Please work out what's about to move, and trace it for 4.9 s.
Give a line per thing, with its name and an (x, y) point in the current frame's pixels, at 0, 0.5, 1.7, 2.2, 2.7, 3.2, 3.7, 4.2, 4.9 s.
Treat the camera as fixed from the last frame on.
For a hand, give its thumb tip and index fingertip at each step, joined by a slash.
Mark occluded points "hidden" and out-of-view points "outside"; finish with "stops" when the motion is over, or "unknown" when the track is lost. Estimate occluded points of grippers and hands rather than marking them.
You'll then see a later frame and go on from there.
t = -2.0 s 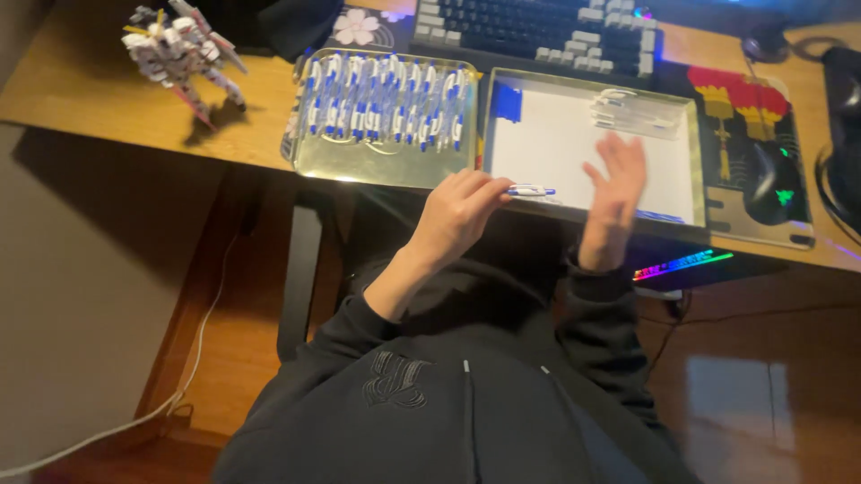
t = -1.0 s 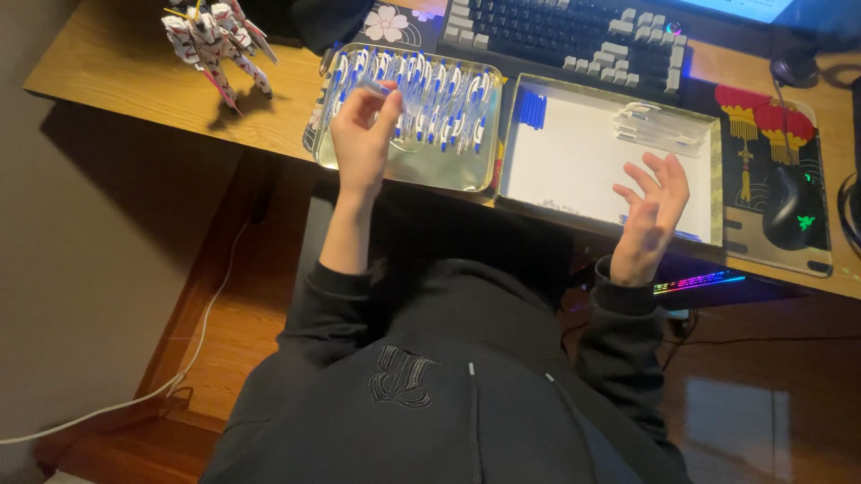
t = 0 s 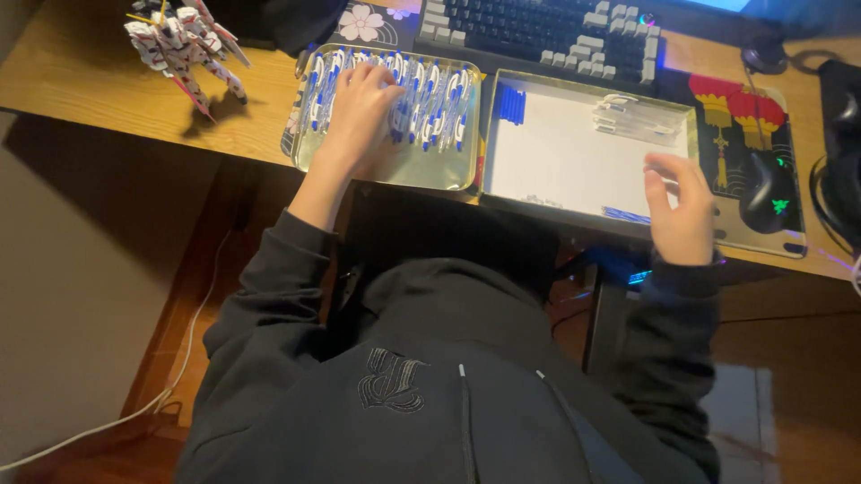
clear pen barrel with white clip: hidden hidden hidden hidden hidden (478, 203) (468, 197) (463, 157) (482, 172)
left hand: (398, 111)/(405, 92) (497, 212)/(520, 204) (510, 218)/(526, 217) (506, 217)/(523, 214) (510, 203)/(519, 173) (484, 175)/(488, 191) (480, 171)/(481, 192) (471, 163)/(475, 135) (490, 177)/(490, 163)
right hand: (654, 175)/(648, 160) (641, 142)/(646, 120) (630, 124)/(632, 109) (639, 115)/(650, 118) (587, 146)/(580, 132) (510, 180)/(506, 165) (495, 181)/(502, 161) (507, 173)/(515, 168) (521, 158)/(516, 149)

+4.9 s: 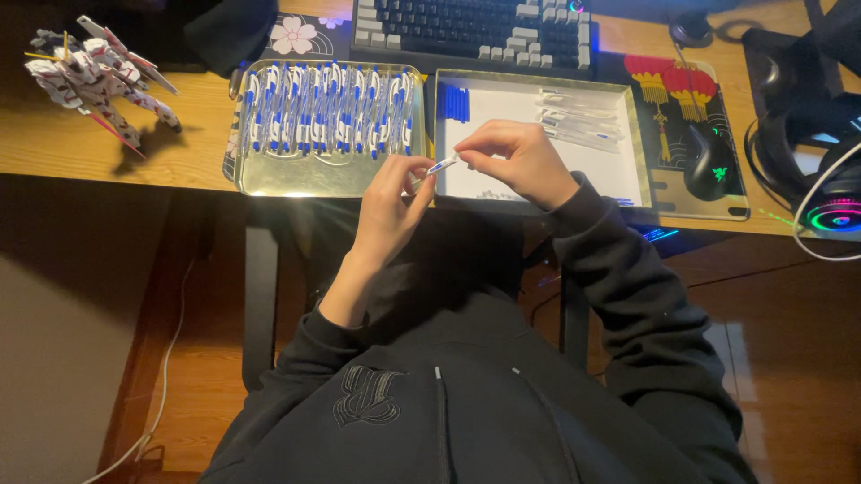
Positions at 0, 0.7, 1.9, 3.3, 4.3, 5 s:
clear pen barrel with white clip: (426, 173) (420, 170) (438, 183) (456, 196) (436, 191) (387, 165)
thin blue ink refill: hidden hidden (563, 146) (537, 162) (503, 160) (370, 111)
left hand: (435, 178)/(434, 164) (432, 173)/(430, 160) (447, 189)/(442, 162) (459, 208)/(466, 189) (451, 196)/(455, 179) (396, 166)/(389, 149)
right hand: (463, 156)/(456, 147) (482, 164)/(474, 142) (567, 156)/(562, 140) (510, 172)/(513, 164) (507, 170)/(555, 123) (482, 132)/(463, 113)

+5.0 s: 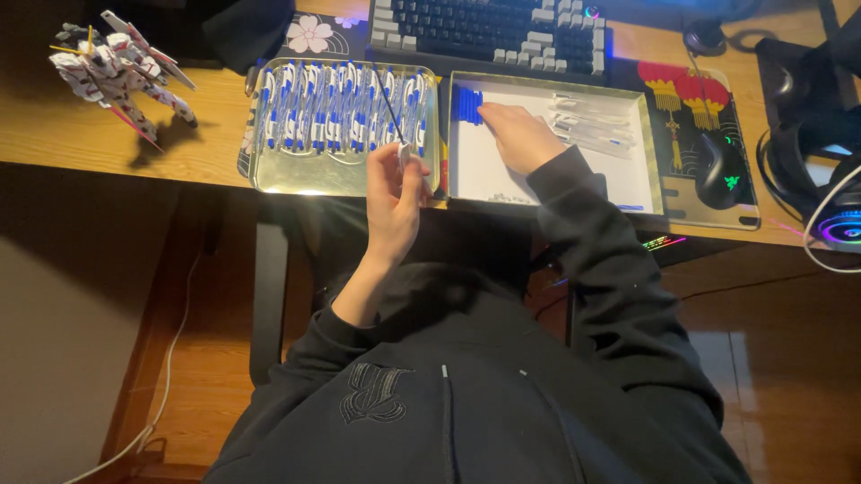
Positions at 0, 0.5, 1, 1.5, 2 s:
clear pen barrel with white clip: (405, 164) (415, 165) (457, 196) (469, 208) (461, 208)
blue plastic pen plunger: hidden hidden (545, 151) (510, 198) (502, 200)
left hand: (415, 165)/(407, 149) (428, 171)/(423, 152) (474, 202)/(485, 175) (492, 208)/(499, 197) (483, 206)/(488, 202)
right hand: (496, 133)/(477, 114) (498, 137)/(498, 138) (539, 151)/(557, 126) (516, 190)/(529, 181) (512, 200)/(519, 196)

